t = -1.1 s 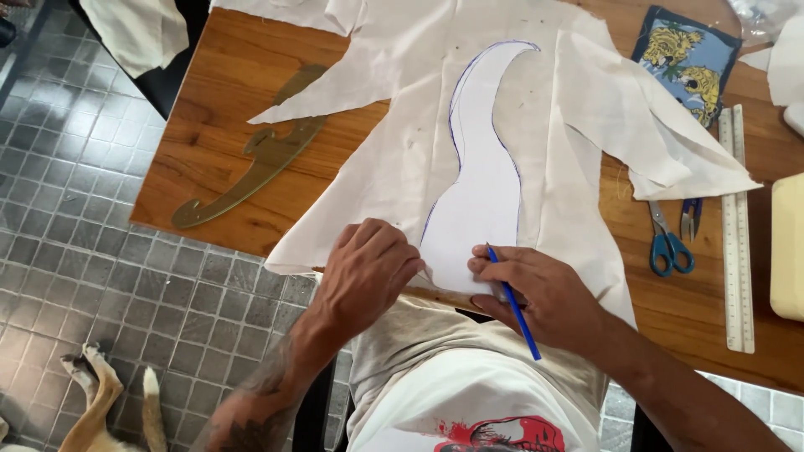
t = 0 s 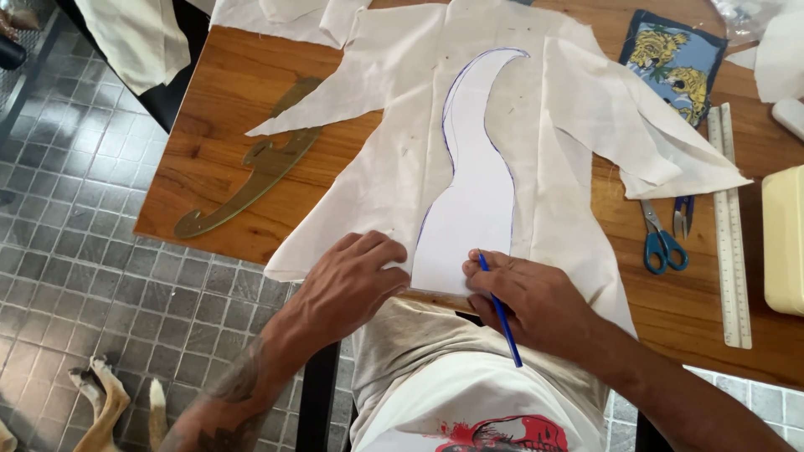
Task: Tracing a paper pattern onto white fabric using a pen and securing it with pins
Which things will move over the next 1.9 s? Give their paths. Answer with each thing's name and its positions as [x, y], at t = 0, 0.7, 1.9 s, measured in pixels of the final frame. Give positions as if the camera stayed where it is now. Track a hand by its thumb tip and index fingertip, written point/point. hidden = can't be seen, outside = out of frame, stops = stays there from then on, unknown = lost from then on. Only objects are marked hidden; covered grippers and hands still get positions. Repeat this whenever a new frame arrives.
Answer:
blue pen: [500, 310] [464, 261] [464, 261]
teal-handled scissors: [658, 237] hidden [459, 302]
left hand: [406, 285]/[395, 284] [398, 275]/[404, 264] [397, 274]/[398, 265]
right hand: [469, 295]/[465, 286] [616, 256]/[609, 238] [503, 334]/[476, 301]

